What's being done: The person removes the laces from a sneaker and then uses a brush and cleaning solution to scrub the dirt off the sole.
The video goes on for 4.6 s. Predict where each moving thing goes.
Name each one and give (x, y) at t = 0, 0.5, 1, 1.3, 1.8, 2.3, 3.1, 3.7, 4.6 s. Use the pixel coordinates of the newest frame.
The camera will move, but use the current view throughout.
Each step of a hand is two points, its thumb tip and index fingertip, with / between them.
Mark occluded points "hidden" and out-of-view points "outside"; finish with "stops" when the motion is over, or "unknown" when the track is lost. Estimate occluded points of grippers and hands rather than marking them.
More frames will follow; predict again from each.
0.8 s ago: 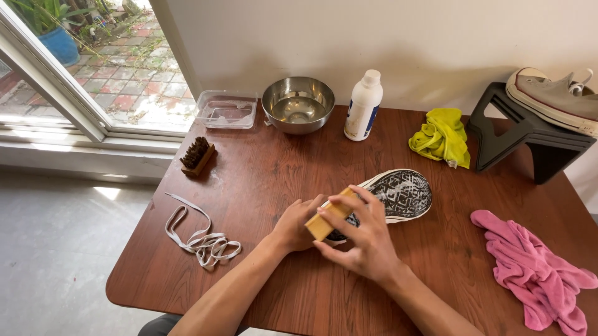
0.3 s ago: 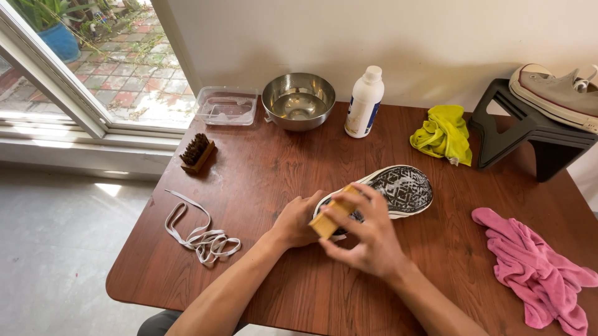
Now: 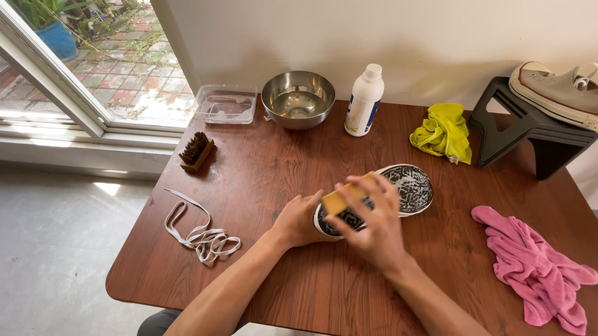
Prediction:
sneaker with black patterned sole: (376, 202) (374, 202) (375, 202) (372, 198) stops
wooden brush with blue bristles: (349, 194) (352, 192) (352, 193) (354, 200) (351, 205) (377, 196) (348, 207) (362, 196) (356, 196)
right hand: (327, 216)/(335, 186) (329, 212)/(338, 184) (330, 214)/(336, 185) (338, 224)/(338, 196) (337, 230)/(338, 201) (363, 213)/(368, 186) (331, 232)/(334, 203) (343, 214)/(354, 186) (338, 217)/(343, 191)

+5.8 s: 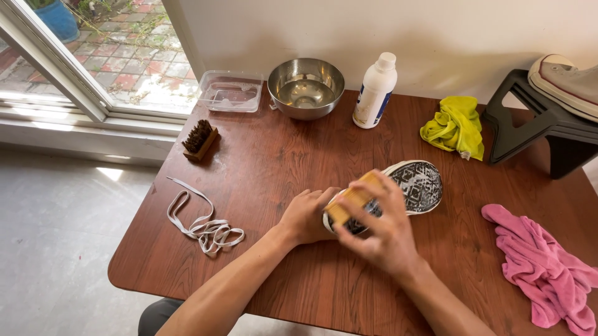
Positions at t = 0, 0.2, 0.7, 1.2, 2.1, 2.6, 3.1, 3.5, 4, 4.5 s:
wooden brush with blue bristles: (354, 198) (378, 183) (374, 186) (378, 181) (385, 180) (385, 181) (369, 190) (338, 210) (343, 210) (346, 209)
right hand: (335, 223)/(336, 201) (359, 201)/(366, 178) (355, 205)/(363, 180) (356, 202)/(366, 174) (361, 197)/(373, 172) (362, 197)/(377, 172) (349, 209)/(357, 184) (324, 238)/(323, 212) stops

